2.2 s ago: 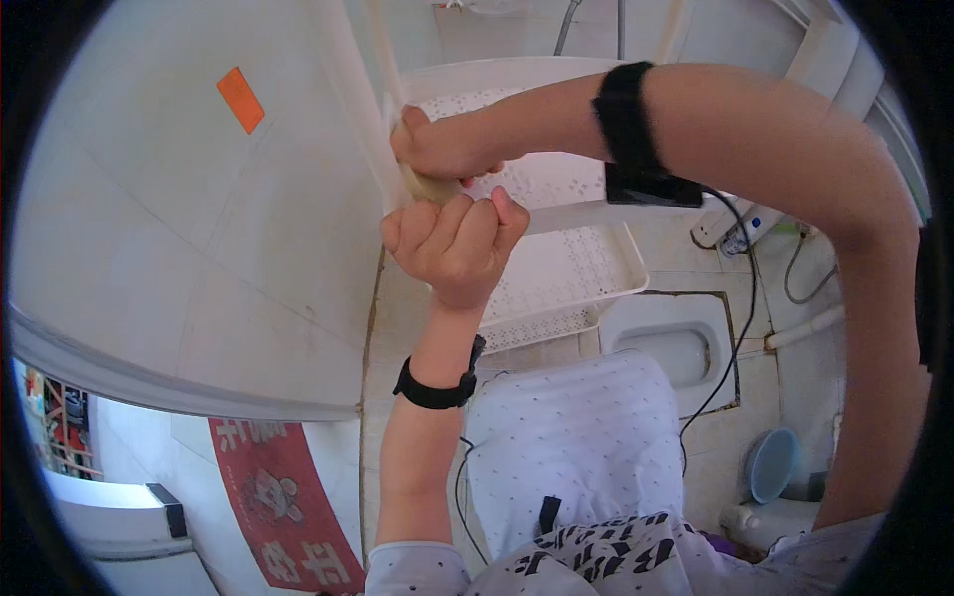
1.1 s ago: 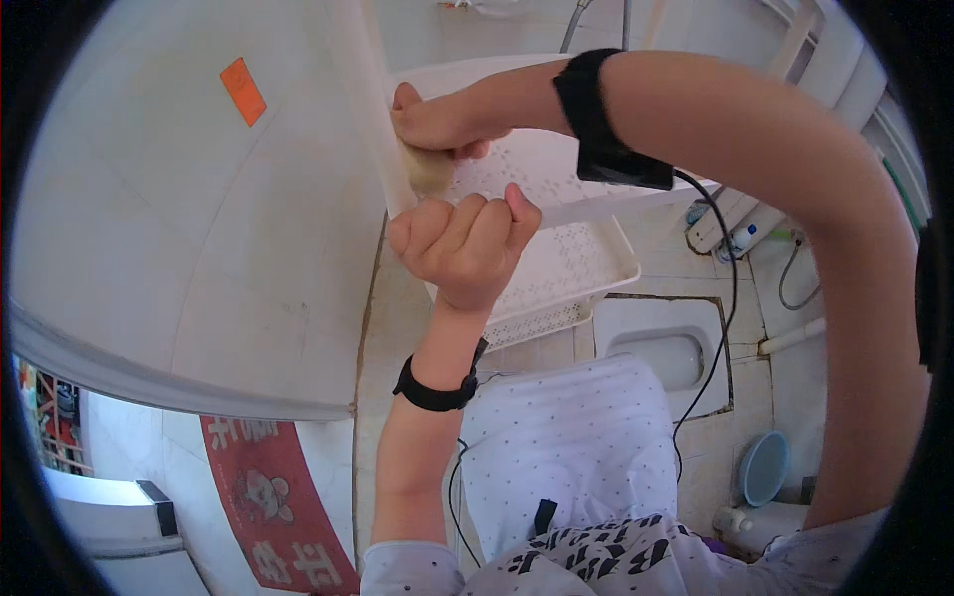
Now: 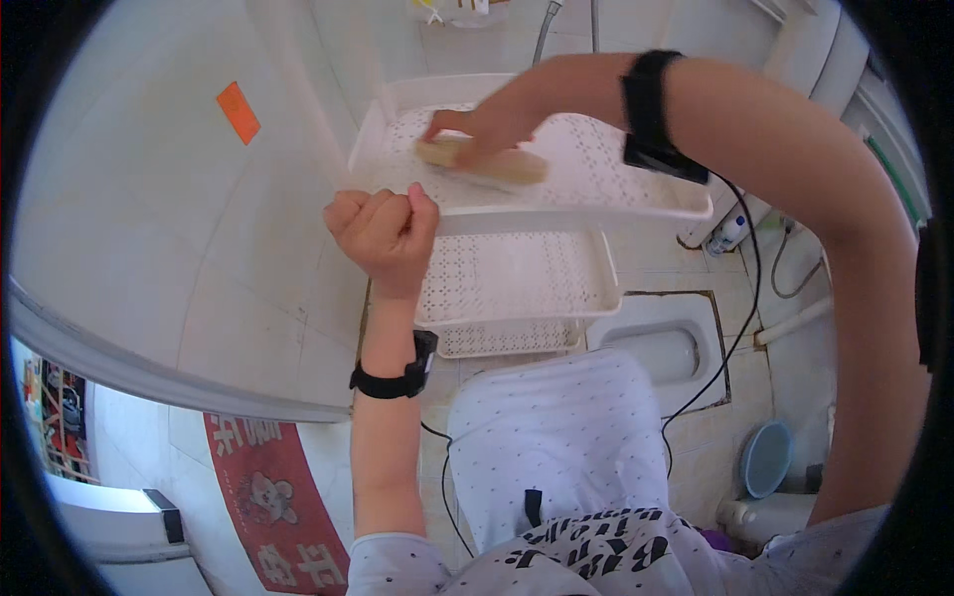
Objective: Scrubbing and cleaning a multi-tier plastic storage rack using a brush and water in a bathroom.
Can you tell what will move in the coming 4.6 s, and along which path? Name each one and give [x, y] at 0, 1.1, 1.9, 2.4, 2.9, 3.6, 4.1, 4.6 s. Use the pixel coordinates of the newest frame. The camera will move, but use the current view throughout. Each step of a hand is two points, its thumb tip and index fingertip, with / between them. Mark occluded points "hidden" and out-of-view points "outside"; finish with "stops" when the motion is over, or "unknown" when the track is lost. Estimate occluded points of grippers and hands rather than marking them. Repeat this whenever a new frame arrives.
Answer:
white multi-tier plastic storage rack: [519, 209] [525, 235] [545, 237] [560, 233] [562, 192] [522, 178] [500, 180] [514, 171]
wooden scrub brush: [481, 161] [544, 206] [538, 209] [560, 206] [601, 154] [551, 144] [564, 105] [584, 91]
left hand: [415, 188]/[406, 227] [463, 193]/[449, 213] [438, 200]/[442, 204] [461, 186]/[460, 179] [488, 181]/[488, 159] [598, 207]/[559, 171] [600, 206]/[561, 183] [607, 201]/[567, 179]
right hand: [457, 172]/[427, 144] [533, 204]/[518, 193] [542, 213]/[529, 201] [581, 224]/[571, 211] [617, 150]/[606, 146] [571, 159]/[539, 131] [566, 117]/[571, 87] [578, 112]/[572, 75]

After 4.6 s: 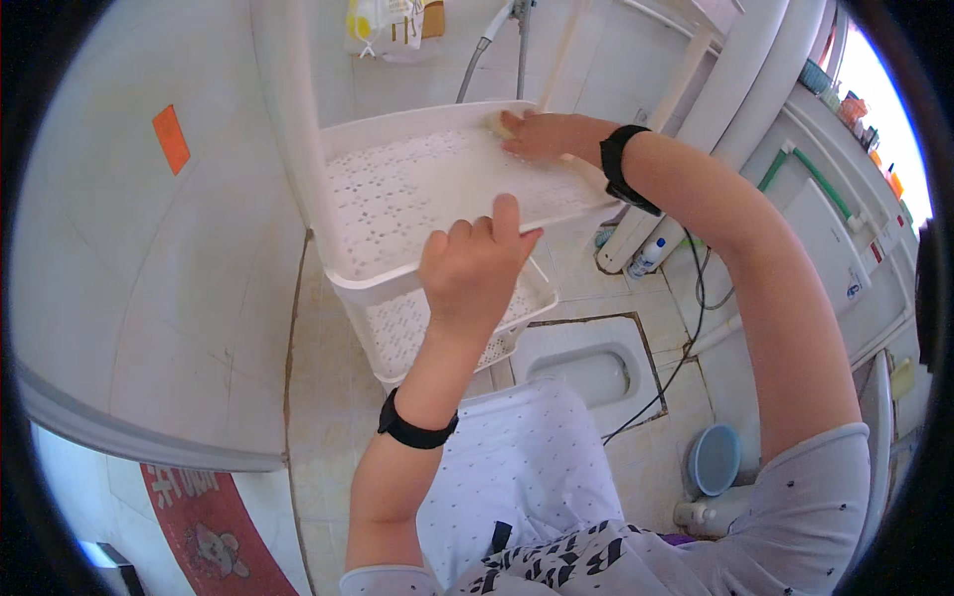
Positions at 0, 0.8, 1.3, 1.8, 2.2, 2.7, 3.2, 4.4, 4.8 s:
white multi-tier plastic storage rack: [440, 212] [448, 223] [446, 227] [448, 226] [452, 227] [450, 221] [448, 222] [455, 237] [435, 264]
wooden scrub brush: [507, 128] [563, 165] [580, 176] [575, 166] [582, 179] [577, 164] [566, 158] [519, 125] [526, 208]
left hand: [532, 237]/[493, 218] [575, 228]/[544, 183] [578, 232]/[551, 185] [578, 229]/[547, 187] [576, 230]/[543, 186] [576, 225]/[542, 187] [572, 227]/[535, 194] [527, 204]/[513, 181] [358, 227]/[328, 243]
right hand: [501, 149]/[496, 112] [557, 182]/[547, 143] [571, 189]/[552, 142] [562, 180]/[544, 135] [568, 184]/[554, 145] [562, 173]/[541, 135] [554, 172]/[536, 137] [518, 159]/[507, 126] [529, 230]/[534, 182]

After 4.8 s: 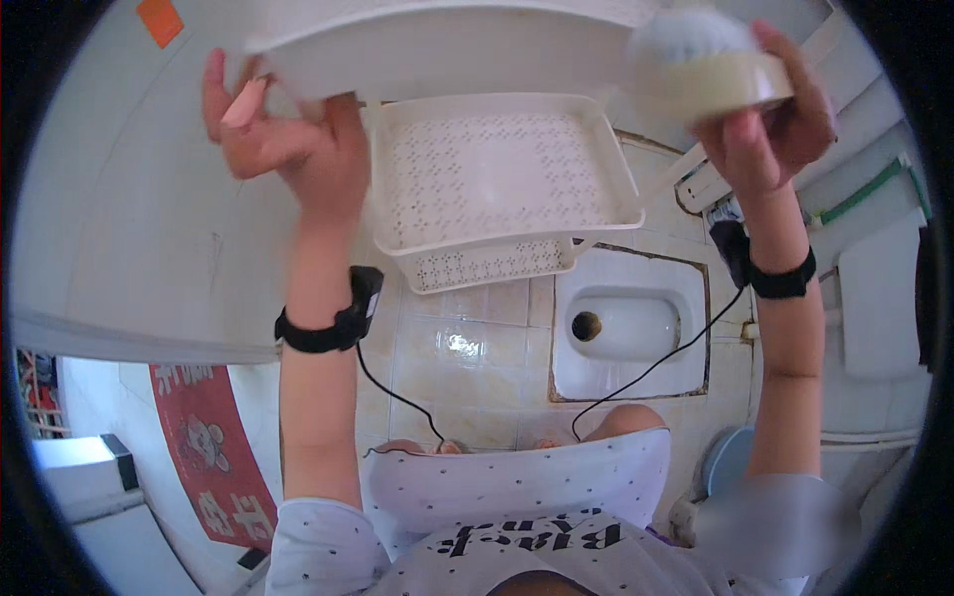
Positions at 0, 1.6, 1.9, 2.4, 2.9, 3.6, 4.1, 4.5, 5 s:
white multi-tier plastic storage rack: [492, 134] [475, 191] [482, 196] [470, 204] [471, 207] [471, 202] [460, 202] [463, 193] [487, 195]
wooden scrub brush: [708, 74] [495, 142] [441, 163] [404, 174] [403, 163] [407, 155] [401, 171] [411, 191] [531, 211]
left hand: [353, 55]/[269, 78] [315, 171]/[359, 157] [322, 165]/[357, 158] [328, 167]/[354, 158] [333, 177]/[369, 159] [325, 180]/[364, 161] [336, 181]/[376, 165] [359, 163]/[364, 165] [351, 155]/[335, 163]
right hand: [708, 119]/[729, 34] [481, 172]/[470, 120] [457, 194]/[433, 140] [381, 162]/[410, 160] [382, 162]/[404, 139] [384, 162]/[400, 139] [382, 169]/[397, 171] [421, 201]/[410, 180] [523, 227]/[524, 210]

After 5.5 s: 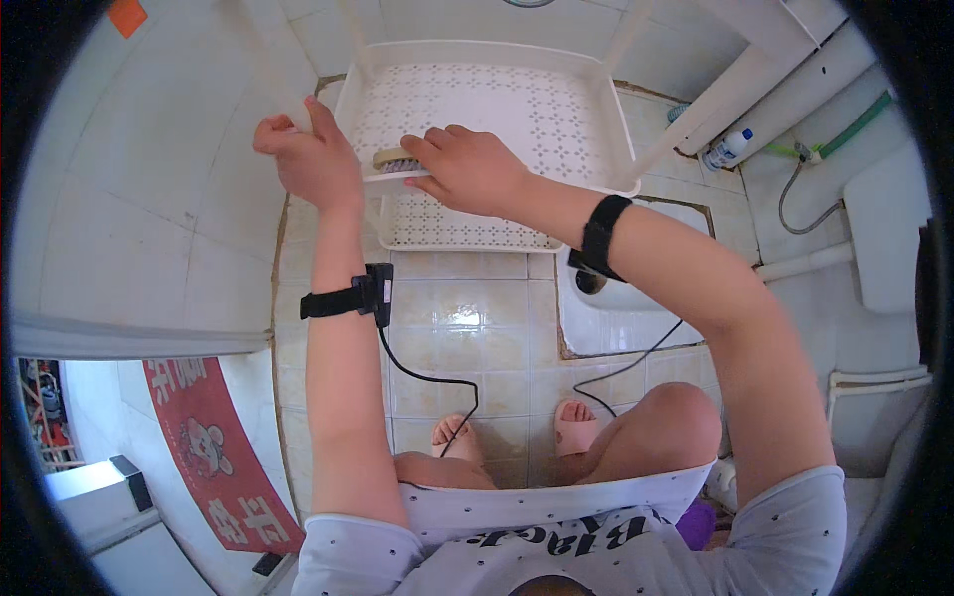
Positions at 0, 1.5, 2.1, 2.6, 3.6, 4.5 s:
white multi-tier plastic storage rack: [489, 127] [450, 121] [439, 119] [422, 126] [415, 118] [427, 125]
wooden scrub brush: [405, 159] [481, 140] [456, 143] [481, 148] [459, 143] [518, 94]
left hand: [316, 102]/[288, 122] [436, 125]/[431, 108] [426, 129]/[425, 115] [433, 132]/[432, 127] [394, 133]/[393, 119] [572, 146]/[528, 126]
right hand: [415, 179]/[413, 145] [498, 179]/[498, 139] [471, 183]/[466, 146] [493, 157]/[495, 140] [468, 160]/[478, 133] [543, 106]/[529, 79]

